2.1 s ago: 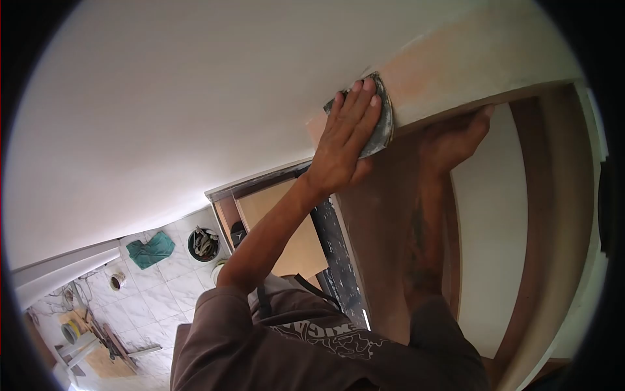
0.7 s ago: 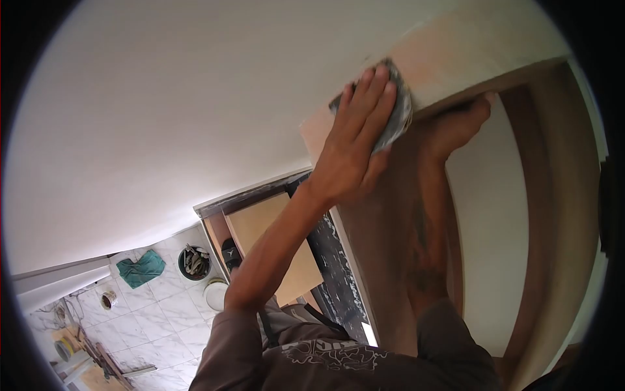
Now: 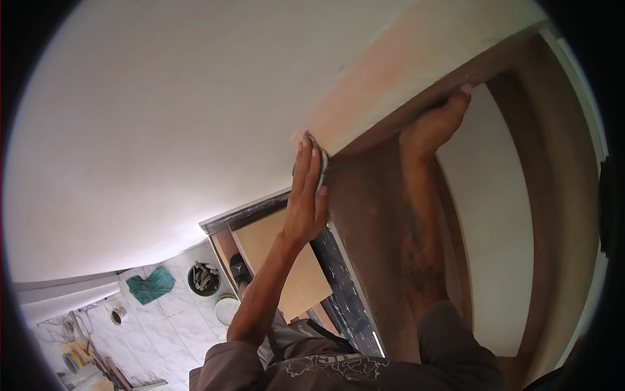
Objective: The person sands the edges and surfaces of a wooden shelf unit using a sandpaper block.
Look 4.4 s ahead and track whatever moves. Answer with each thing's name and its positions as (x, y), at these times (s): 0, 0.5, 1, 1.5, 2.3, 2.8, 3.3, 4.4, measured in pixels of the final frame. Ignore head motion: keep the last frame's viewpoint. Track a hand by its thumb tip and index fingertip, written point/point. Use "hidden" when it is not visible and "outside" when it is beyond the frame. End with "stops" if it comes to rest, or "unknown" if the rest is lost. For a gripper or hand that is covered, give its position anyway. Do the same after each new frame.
folded dark gray sandpaper: (312, 164) (329, 150) (389, 89) (409, 88) (321, 165) (334, 157) (328, 162) (317, 151)
left hand: (321, 181)/(318, 144) (336, 174)/(333, 126) (389, 137)/(405, 80) (395, 121)/(412, 62) (327, 176)/(329, 137) (340, 166)/(344, 124) (329, 174)/(339, 129) (320, 170)/(324, 131)

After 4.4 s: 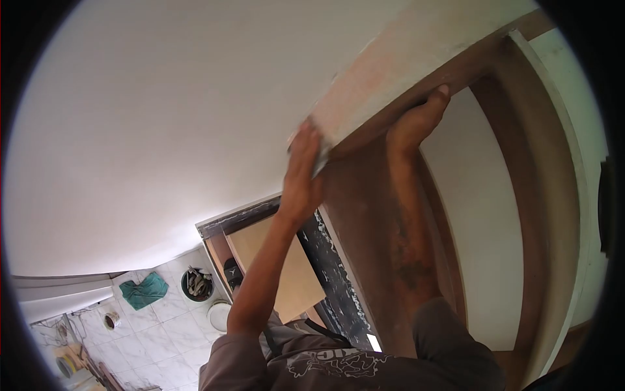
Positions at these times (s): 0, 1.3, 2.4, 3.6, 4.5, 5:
folded dark gray sandpaper: (311, 148) (310, 160) (305, 147) (318, 162) (329, 137) (349, 124)
left hand: (314, 166)/(318, 129) (317, 176)/(301, 147) (321, 150)/(293, 146) (345, 189)/(302, 144) (345, 169)/(318, 122) (353, 162)/(338, 109)

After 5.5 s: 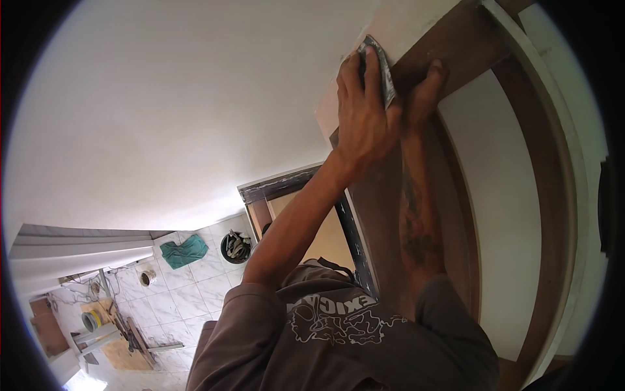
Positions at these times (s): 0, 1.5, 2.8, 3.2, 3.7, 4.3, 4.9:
folded dark gray sandpaper: (373, 72) (362, 88) (337, 112) (328, 120) (348, 112) (381, 72) (360, 85)
left hand: (383, 104)/(364, 58) (367, 115)/(360, 72) (344, 133)/(333, 104) (341, 136)/(331, 107) (358, 124)/(344, 93) (386, 98)/(367, 54) (372, 107)/(351, 72)

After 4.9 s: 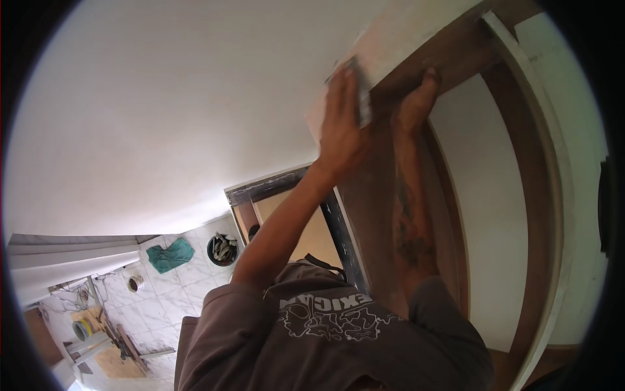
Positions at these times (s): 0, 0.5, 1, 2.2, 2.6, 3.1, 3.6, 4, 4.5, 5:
folded dark gray sandpaper: (353, 91) (342, 99) (331, 111) (356, 94) (345, 103) (354, 96) (374, 86) (341, 115) (330, 122) (327, 117)
left hand: (364, 113)/(345, 78) (355, 118)/(335, 87) (349, 125)/(328, 96) (371, 111)/(353, 75) (368, 115)/(345, 81) (370, 113)/(350, 78) (387, 106)/(364, 64) (359, 126)/(340, 92) (349, 133)/(336, 100) (341, 133)/(326, 101)

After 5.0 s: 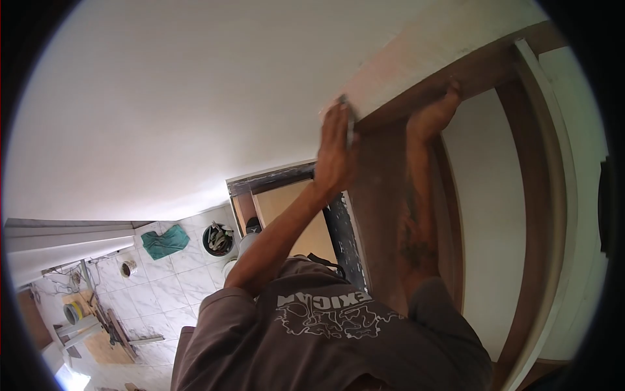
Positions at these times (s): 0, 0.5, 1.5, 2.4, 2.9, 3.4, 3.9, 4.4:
folded dark gray sandpaper: (345, 119) (371, 102) (403, 72) (380, 94) (377, 102) (362, 118) (329, 125) (329, 126)
left hand: (357, 136)/(346, 103) (382, 119)/(376, 84) (404, 101)/(391, 62) (386, 115)/(374, 77) (379, 125)/(371, 88) (365, 138)/(355, 105) (339, 139)/(331, 114) (340, 142)/(330, 117)

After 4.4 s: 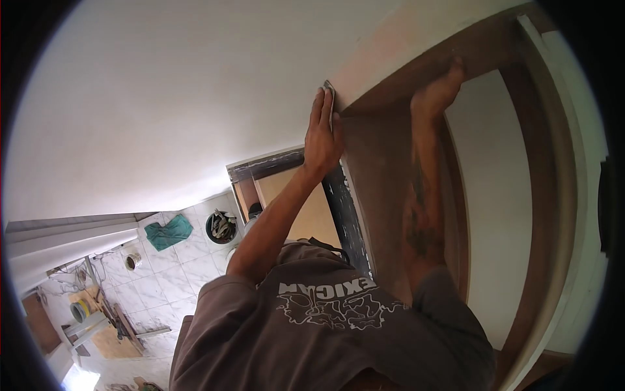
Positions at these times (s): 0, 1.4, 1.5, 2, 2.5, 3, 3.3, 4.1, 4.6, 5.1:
folded dark gray sandpaper: (328, 105) (381, 67) (411, 41) (398, 63) (379, 77) (371, 86) (328, 107) (344, 103) (312, 130) (354, 141)
left hand: (340, 120)/(330, 95) (388, 82)/(388, 44) (414, 66)/(410, 24) (407, 83)/(399, 42) (388, 100)/(383, 60) (373, 107)/(366, 69) (339, 123)/(327, 94) (351, 121)/(342, 91) (304, 127)/(312, 125) (308, 122)/(312, 112)
right hand: (456, 63)/(444, 48) (456, 62)/(444, 53) (453, 63)/(442, 54) (454, 61)/(443, 50) (453, 61)/(441, 51) (453, 61)/(442, 49) (454, 59)/(445, 47) (455, 58)/(446, 45) (438, 89)/(434, 81) (386, 140)/(383, 131)

